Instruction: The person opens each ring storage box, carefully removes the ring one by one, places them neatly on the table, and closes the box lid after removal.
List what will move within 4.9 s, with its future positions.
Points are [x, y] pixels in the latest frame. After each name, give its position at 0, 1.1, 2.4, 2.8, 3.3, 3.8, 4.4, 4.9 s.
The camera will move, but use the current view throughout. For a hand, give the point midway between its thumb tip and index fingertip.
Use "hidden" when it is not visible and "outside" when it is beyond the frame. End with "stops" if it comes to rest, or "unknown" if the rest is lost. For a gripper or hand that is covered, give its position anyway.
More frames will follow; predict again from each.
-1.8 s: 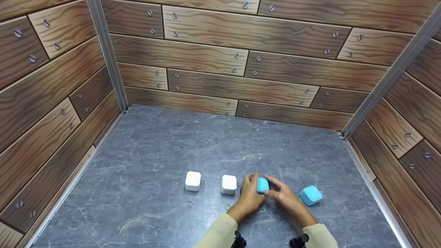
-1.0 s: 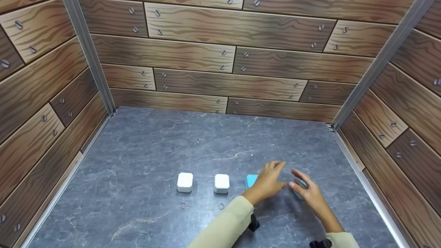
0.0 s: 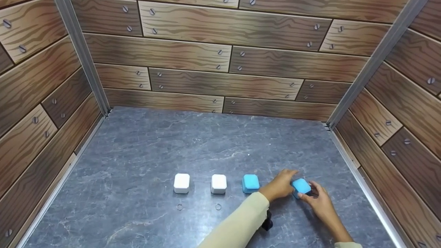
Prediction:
blue ring box: [301, 187] [299, 187] [286, 187] [282, 185] stops
left hand: [301, 182] [302, 186] [287, 186] [284, 185] stops
right hand: [308, 188] [307, 189] [293, 185] [289, 184] [288, 184] [288, 184] [288, 181] [288, 178]

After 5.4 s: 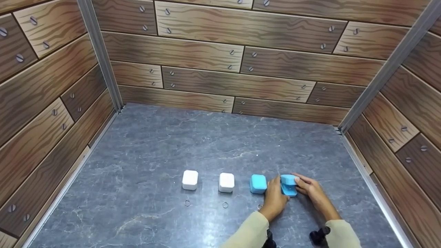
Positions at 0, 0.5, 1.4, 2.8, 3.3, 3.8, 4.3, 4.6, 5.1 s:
small silver ring: hidden [290, 189] [290, 189] [292, 190] [294, 187] [293, 198] [294, 206] stops
right hand: [297, 177] [299, 175] [300, 185] [296, 190] [299, 189] [299, 197] [299, 206] stops

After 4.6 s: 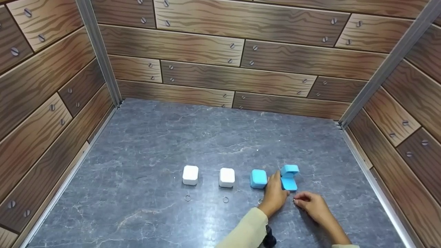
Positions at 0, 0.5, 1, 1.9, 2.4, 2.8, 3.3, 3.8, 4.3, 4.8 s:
right hand: [299, 201] [299, 201] [302, 193] [302, 168] [298, 167] [298, 168] [299, 170] [297, 175] [296, 179] [296, 179]

